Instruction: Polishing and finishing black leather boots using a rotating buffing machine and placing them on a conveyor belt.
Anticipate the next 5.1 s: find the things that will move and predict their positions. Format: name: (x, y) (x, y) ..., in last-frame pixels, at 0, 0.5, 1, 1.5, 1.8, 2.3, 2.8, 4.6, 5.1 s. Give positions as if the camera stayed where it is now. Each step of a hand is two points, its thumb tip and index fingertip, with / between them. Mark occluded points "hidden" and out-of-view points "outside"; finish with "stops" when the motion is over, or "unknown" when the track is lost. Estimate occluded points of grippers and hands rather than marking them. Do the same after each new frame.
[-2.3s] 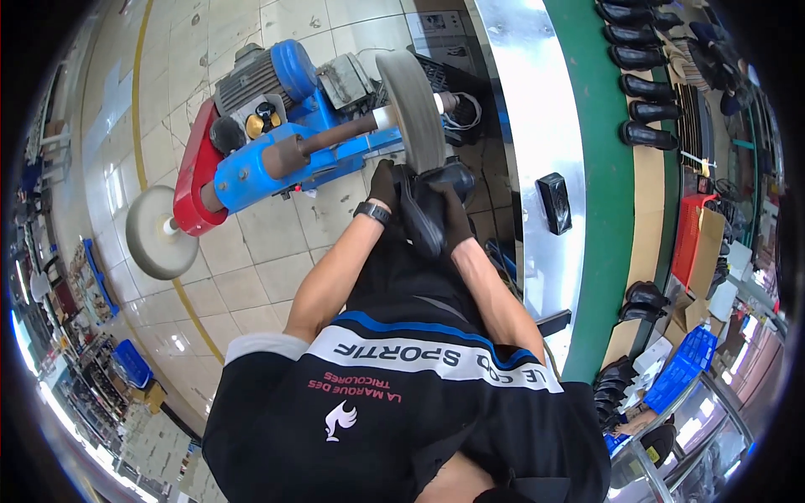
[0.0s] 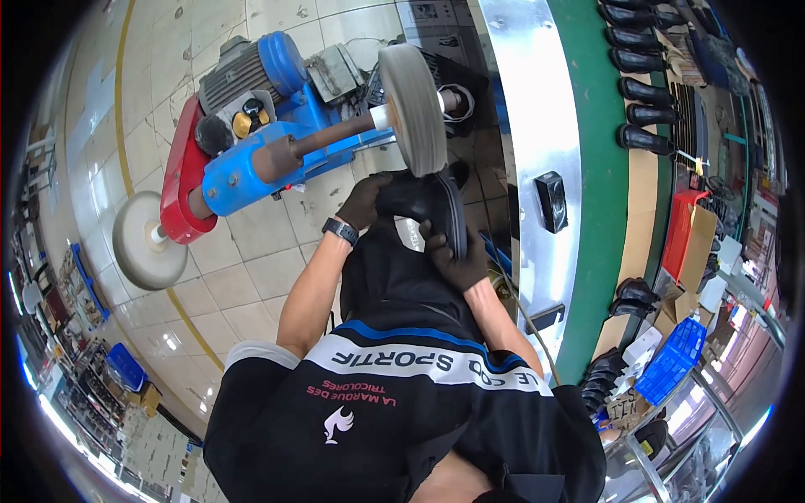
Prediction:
black leather ankle boot: (430, 207) (421, 199) (643, 243) (632, 243) (645, 264) stops
black leather ankle boot: (645, 140) (645, 140) (645, 140) (645, 140) (649, 150) (661, 201) (503, 255) (446, 214) (408, 195)
left hand: (396, 202)/(403, 182) (379, 196)/(382, 188) (506, 162)/(522, 191) (407, 216)/(405, 209) (415, 212)/(411, 212) (562, 153)/(571, 152) (429, 170)/(458, 188) (412, 160)/(442, 159) (370, 152)/(374, 150)
right hand: (468, 215)/(437, 215) (426, 187)/(437, 172) (602, 262)/(606, 260) (603, 240)/(596, 252) (615, 123)/(623, 147) (568, 198)/(580, 185) (508, 282)/(506, 245) (461, 253)/(472, 208) (465, 188)/(442, 193)

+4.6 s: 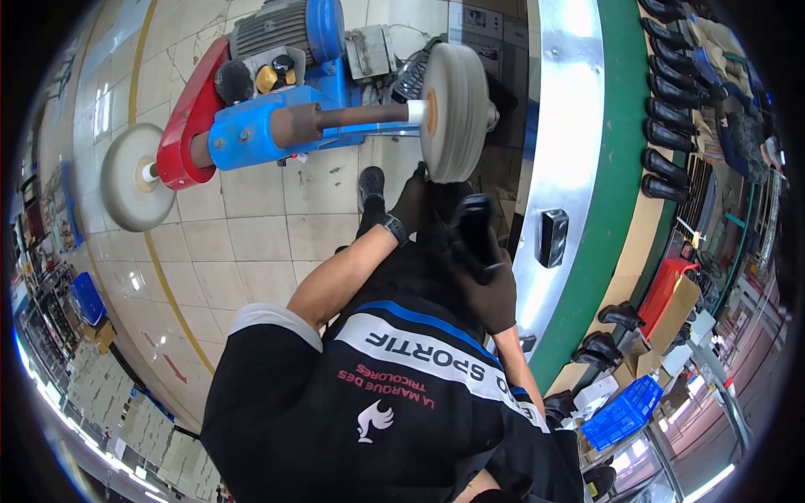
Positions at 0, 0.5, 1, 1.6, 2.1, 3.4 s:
black leather ankle boot: (463, 229) (429, 200) (465, 226) (466, 235) (454, 228) (473, 241)
left hand: (429, 160)/(459, 168) (391, 142)/(395, 141) (529, 190)/(516, 185) (415, 163)/(437, 178) (439, 166)/(443, 163) (442, 186)/(436, 180)
right hand: (458, 267)/(480, 226) (478, 204)/(451, 202) (444, 215)/(429, 203) (464, 221)/(444, 214) (468, 201)/(429, 198) (462, 260)/(462, 234)

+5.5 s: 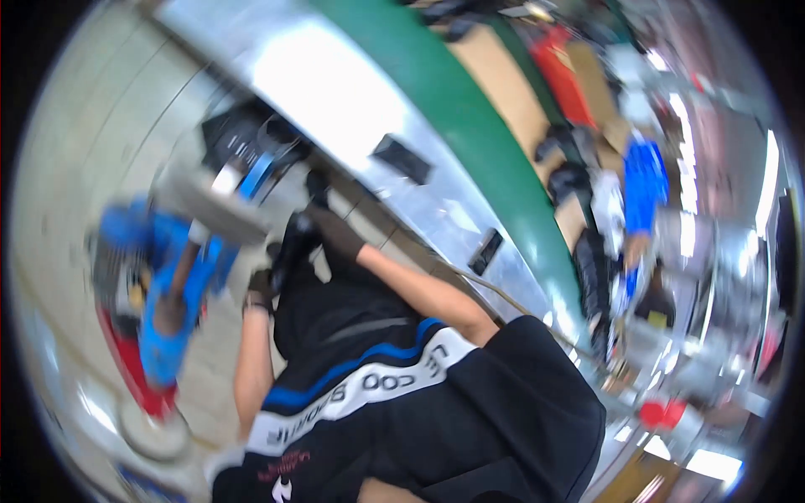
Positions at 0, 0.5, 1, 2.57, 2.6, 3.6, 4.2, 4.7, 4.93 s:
black leather ankle boot: (293, 249) (490, 112) (513, 131) (541, 145) stops
black leather ankle boot: (465, 23) (465, 23) (465, 23) (363, 250) (362, 261) (263, 299) (257, 303) (262, 290) (282, 282)
black polishing wax block: (402, 160) (402, 160) (402, 160) (402, 160) (402, 160) (280, 238) (283, 239) (288, 235) (373, 153)
left hand: (282, 288)/(278, 277) (253, 210)/(285, 217) (267, 247)/(272, 262) (256, 258)/(284, 242) (253, 267)/(282, 248) (226, 326)/(228, 315) (217, 332)/(220, 317) (244, 306)/(224, 307) (236, 314)/(240, 292)
right hand: (304, 224)/(305, 215) (499, 145)/(508, 140) (494, 129)/(492, 136) (415, 293)/(386, 256) (420, 289)/(383, 258) (291, 252)/(282, 198) (293, 252)/(286, 197) (299, 247)/(294, 192) (365, 168)/(380, 133)

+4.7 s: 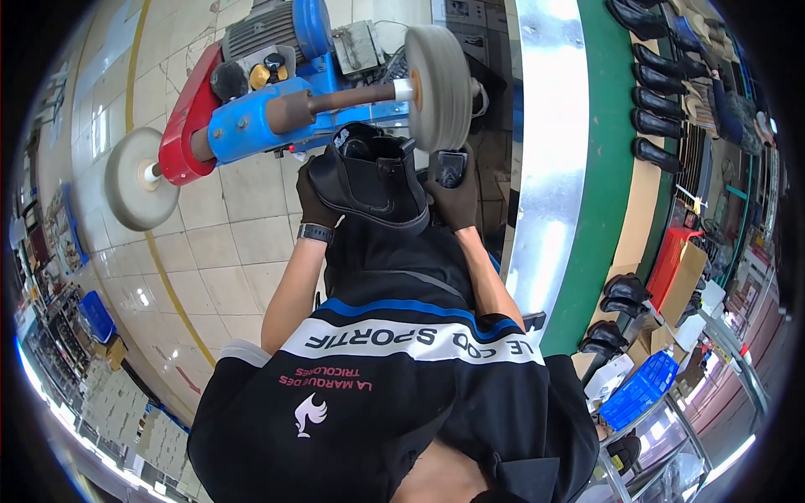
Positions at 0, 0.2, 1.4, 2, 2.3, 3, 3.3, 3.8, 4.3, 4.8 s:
black leather ankle boot: (370, 181) (397, 193) (435, 179) (409, 202) (418, 195) (402, 183) (412, 182) (441, 182) (432, 199) (417, 202)
black polishing wax block: (450, 169) (534, 184) (552, 205) stops
left hand: (343, 176)/(329, 159) (349, 172)/(365, 163) (417, 114)/(436, 117) (410, 133)/(445, 143) (423, 140)/(445, 145) (355, 139)/(358, 143) (420, 111)/(412, 121) (494, 218)/(502, 214) (418, 143)/(426, 148) (407, 176)/(394, 151)
right hand: (436, 185)/(470, 149) (516, 188)/(544, 177) (449, 189)/(440, 182) (432, 224)/(438, 171) (439, 214)/(447, 173) (463, 165)/(436, 167) (447, 187)/(428, 187) (421, 207)/(436, 177) (455, 181)/(433, 175) (435, 186)/(421, 184)

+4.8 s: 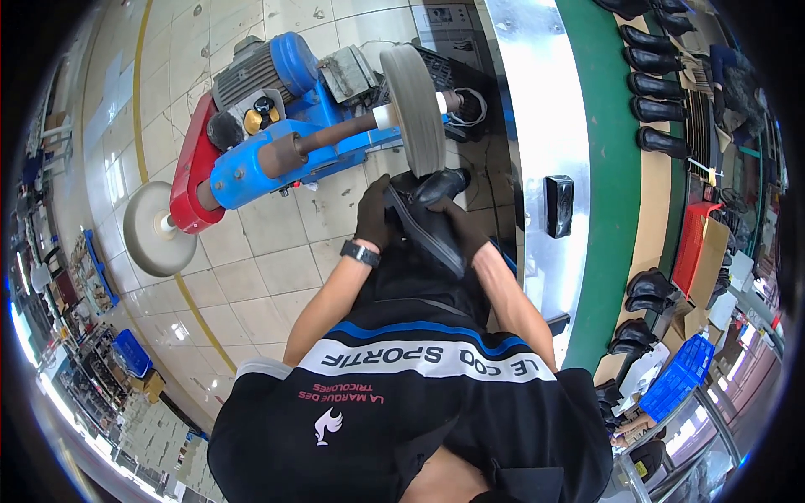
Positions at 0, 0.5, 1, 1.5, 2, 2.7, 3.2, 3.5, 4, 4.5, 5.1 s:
black leather ankle boot: (428, 219) (437, 220) (454, 212) (449, 223) (424, 212) (396, 179) (541, 225) (659, 255) (656, 271) stops
black leather ankle boot: (662, 143) (662, 143) (662, 143) (662, 143) (662, 143) (662, 143) (662, 143) (662, 143) (662, 143) (664, 155) (646, 216)
left hand: (407, 200)/(392, 176) (405, 177)/(428, 173) (435, 192)/(438, 164) (403, 151)/(444, 174) (397, 192)/(406, 182) (367, 183)/(373, 175) (434, 190)/(445, 196) (475, 160)/(488, 176) (464, 177)/(455, 187) (460, 214)/(454, 190) (551, 153)/(559, 163)
right hand: (434, 208)/(422, 206) (453, 260)/(468, 207) (482, 228)/(454, 218) (497, 234)/(452, 230) (475, 217)/(434, 217) (424, 174)/(410, 170) (524, 210)/(524, 209) (617, 267)/(614, 260) (622, 261)/(620, 268) (635, 126)/(640, 153) (570, 239)/(614, 203)

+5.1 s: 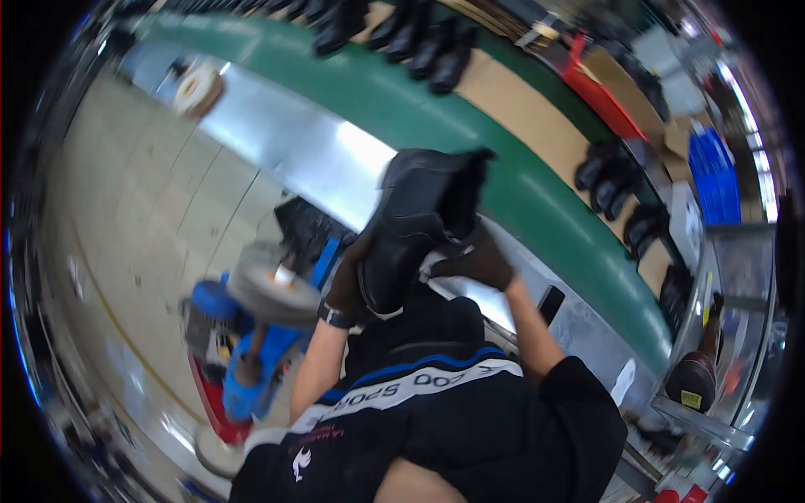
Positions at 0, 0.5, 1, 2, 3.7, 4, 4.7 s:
black leather ankle boot: (418, 220) (339, 372) (359, 348) (348, 345) (325, 342) (321, 345) (331, 346)
left hand: (358, 235)/(383, 223) (372, 377)/(346, 328) (320, 319)/(341, 304) (307, 304)/(342, 287) (304, 330)/(299, 328) (297, 303)/(300, 309) (404, 377)/(401, 367)
right hand: (429, 275)/(446, 198) (444, 357)/(380, 328) (435, 358)/(428, 340) (394, 356)/(388, 330) (367, 294)/(370, 304) (374, 340)/(372, 312) (368, 321)/(362, 333)

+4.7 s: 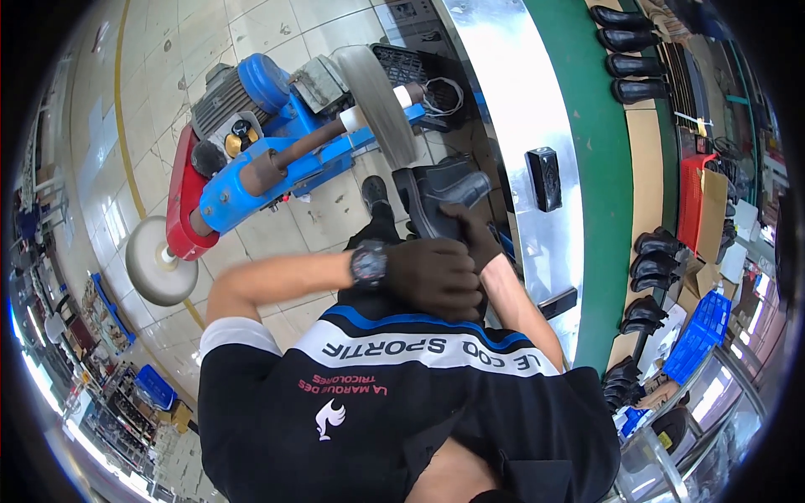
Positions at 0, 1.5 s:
black leather ankle boot: (440, 201) (413, 218)
left hand: (454, 282)/(460, 270) (379, 218)/(371, 206)
right hand: (446, 204)/(424, 210) (425, 266)/(440, 202)

